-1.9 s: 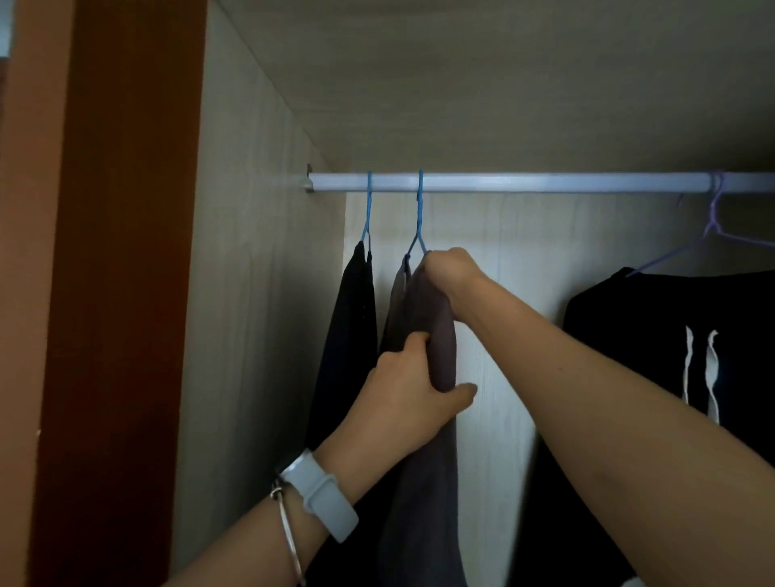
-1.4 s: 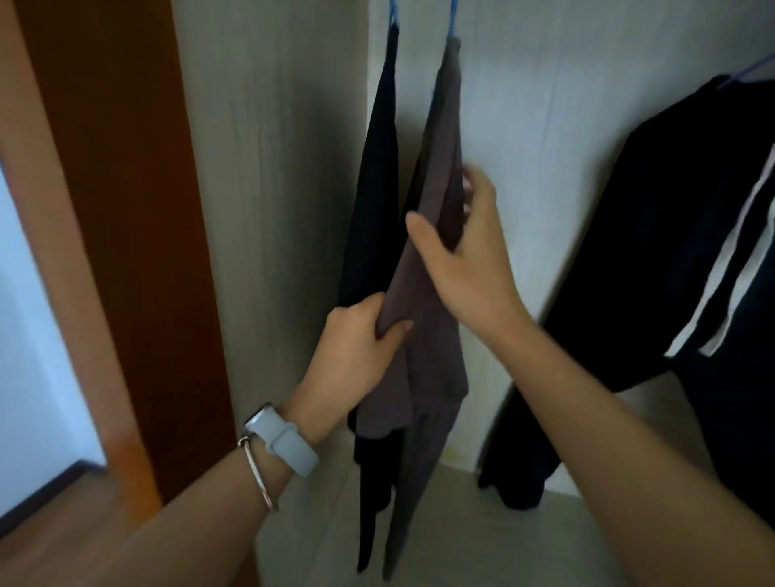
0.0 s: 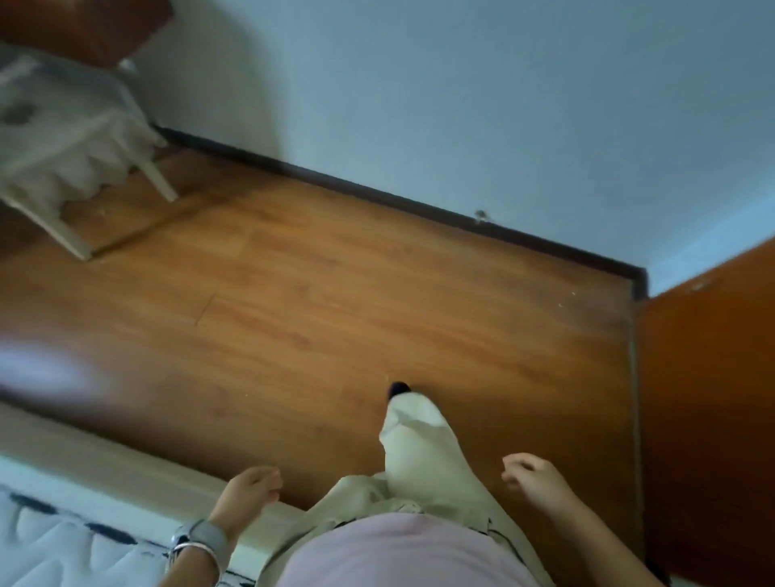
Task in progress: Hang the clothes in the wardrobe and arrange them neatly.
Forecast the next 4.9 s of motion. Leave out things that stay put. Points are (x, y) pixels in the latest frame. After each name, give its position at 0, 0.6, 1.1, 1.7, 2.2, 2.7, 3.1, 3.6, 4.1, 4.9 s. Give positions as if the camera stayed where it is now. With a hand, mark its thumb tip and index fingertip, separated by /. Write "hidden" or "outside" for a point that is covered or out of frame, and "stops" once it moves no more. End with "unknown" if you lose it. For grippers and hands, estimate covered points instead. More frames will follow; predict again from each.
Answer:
left hand: (274, 480)/(280, 480) (204, 401)/(210, 398) (94, 450)/(78, 440) outside outside outside outside outside outside outside
right hand: (507, 462)/(500, 465) (362, 258)/(363, 264) (122, 249)/(116, 252) outside outside outside outside outside outside outside

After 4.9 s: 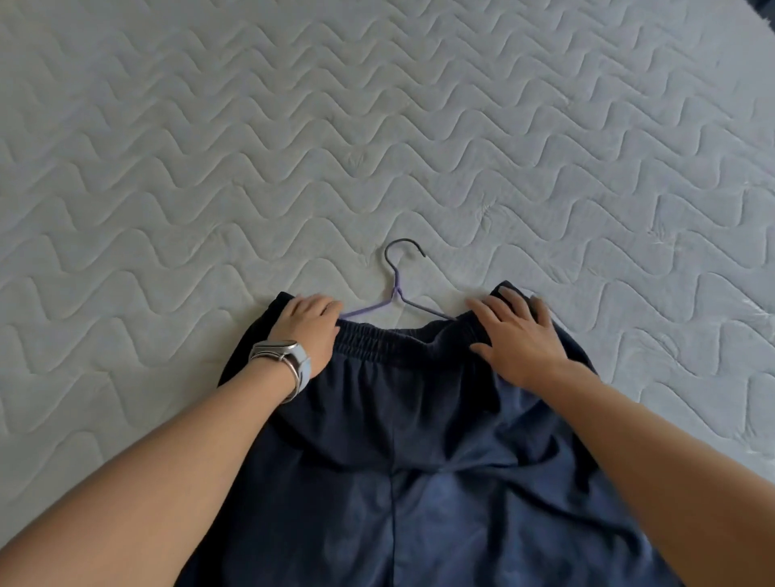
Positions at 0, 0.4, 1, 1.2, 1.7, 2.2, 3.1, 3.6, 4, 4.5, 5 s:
navy shorts on purple hanger: (412, 472) (425, 461) (512, 500) hidden hidden hidden hidden hidden hidden hidden hidden
left hand: (336, 318)/(341, 295) (396, 312)/(374, 329) unknown
right hand: (470, 339)/(471, 291) (479, 327)/(487, 294) unknown

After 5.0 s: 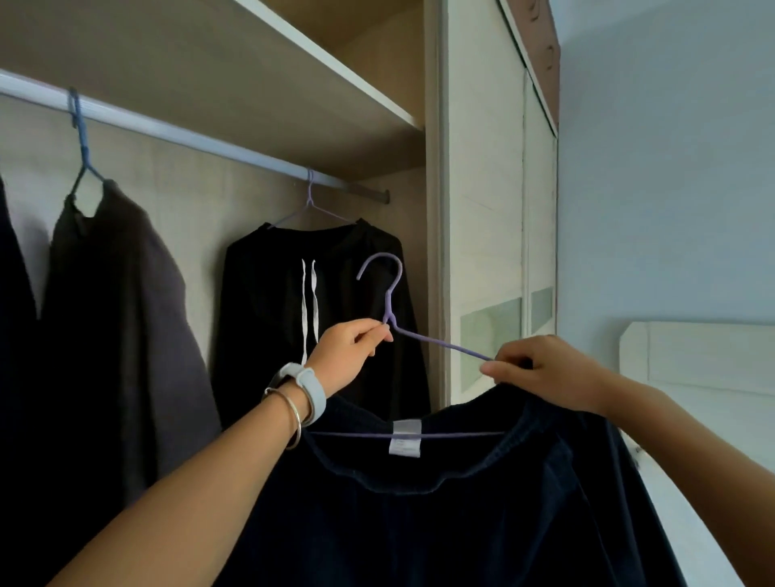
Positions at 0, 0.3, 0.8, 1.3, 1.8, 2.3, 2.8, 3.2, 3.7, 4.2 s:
grey shirt on blue hanger: (127, 375) (127, 375) (127, 375) (127, 375) (127, 375) (172, 307) (265, 227) stops
navy shorts on purple hanger: (442, 520) (387, 385) (321, 309) (294, 289) (294, 298) (253, 307) (223, 307) (245, 303) (263, 301) (210, 304)
black drawstring trousers on purple hanger: (315, 321) (315, 321) (315, 321) (315, 321) (315, 321) (315, 321) (315, 321) (338, 299) (322, 296) (273, 295)
left hand: (384, 322)/(395, 337) (337, 265)/(341, 275) (306, 210)/(320, 220) (273, 192)/(283, 192) (262, 211)/(247, 202) (114, 209)/(99, 186) (276, 205)/(231, 187) (261, 219)/(248, 207) (256, 217)/(270, 214) (228, 208)/(238, 204)
right hand: (478, 362)/(503, 387) (400, 289)/(396, 301) (315, 220)/(317, 233) (290, 199)/(281, 208) (295, 237)/(287, 238) (245, 218)/(227, 214) (276, 209)/(275, 224) (357, 236)/(369, 225) (319, 235)/(311, 234) (269, 225)/(257, 219)

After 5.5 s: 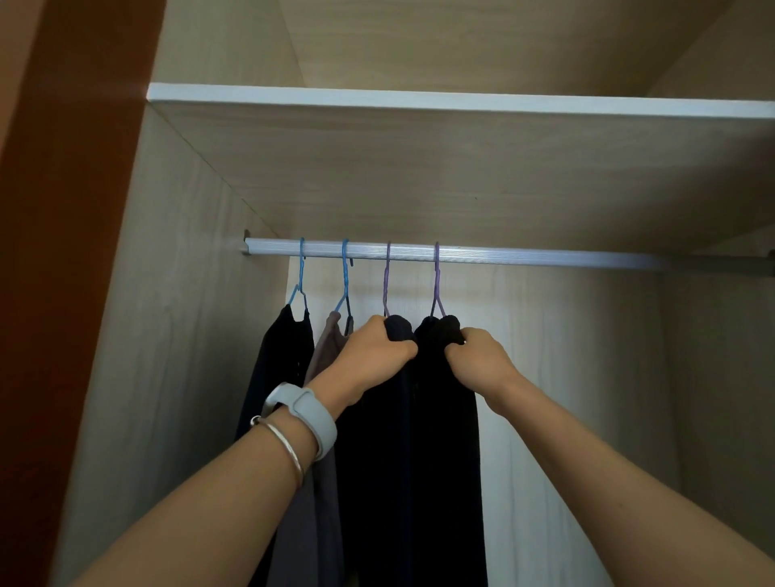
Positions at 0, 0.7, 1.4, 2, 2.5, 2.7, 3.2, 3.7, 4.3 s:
grey shirt on blue hanger: (315, 484) (315, 484) (307, 466) (293, 461) (277, 474) (295, 471) (280, 468) (267, 469) (248, 458)
black shirt on blue hanger: (276, 375) (276, 375) (242, 463) (195, 449) (197, 394) stops
navy shorts on purple hanger: (381, 466) (410, 466) (389, 466) (389, 466) (389, 466) (395, 454) (345, 459) (339, 455) (342, 449)
black drawstring trousers on purple hanger: (451, 466) (480, 466) (433, 380) (433, 380) (433, 380) (433, 380) (433, 380) (433, 380) (388, 444)
left hand: (413, 345)/(404, 331) (445, 333)/(418, 333) (274, 333)/(269, 342) (172, 311)/(182, 314) (288, 320)/(270, 297) (331, 337)/(304, 322) (284, 350)/(290, 347) (284, 332)/(293, 317) (248, 328)/(254, 320)
right hand: (452, 350)/(444, 358) (471, 345)/(468, 341) (305, 345)/(306, 334) (298, 336)/(294, 330) (379, 300)/(398, 288) (399, 330)/(407, 335) (344, 336)/(348, 327) (346, 303)/(382, 300) (413, 334)/(414, 333)

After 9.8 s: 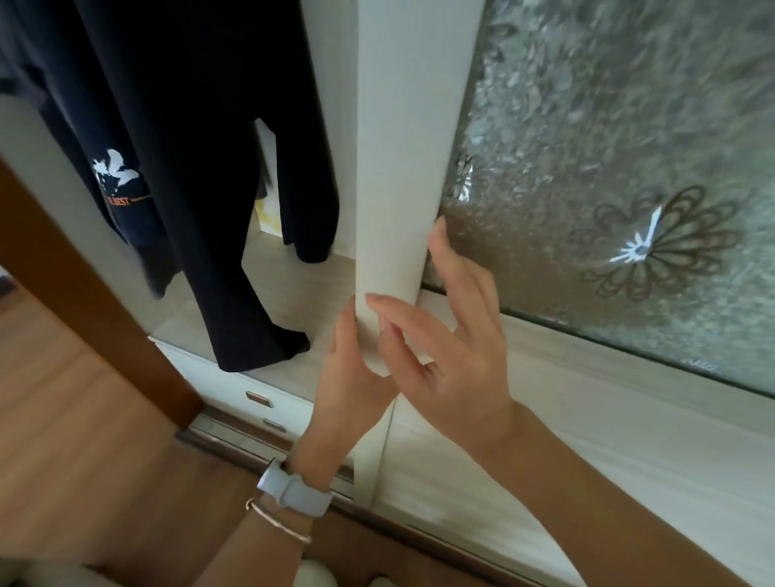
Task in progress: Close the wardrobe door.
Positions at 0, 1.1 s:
white sliding wardrobe door: (569, 242) (147, 96)
left hand: (400, 347)/(369, 295) (47, 222)/outside
right hand: (391, 293)/(374, 291) outside

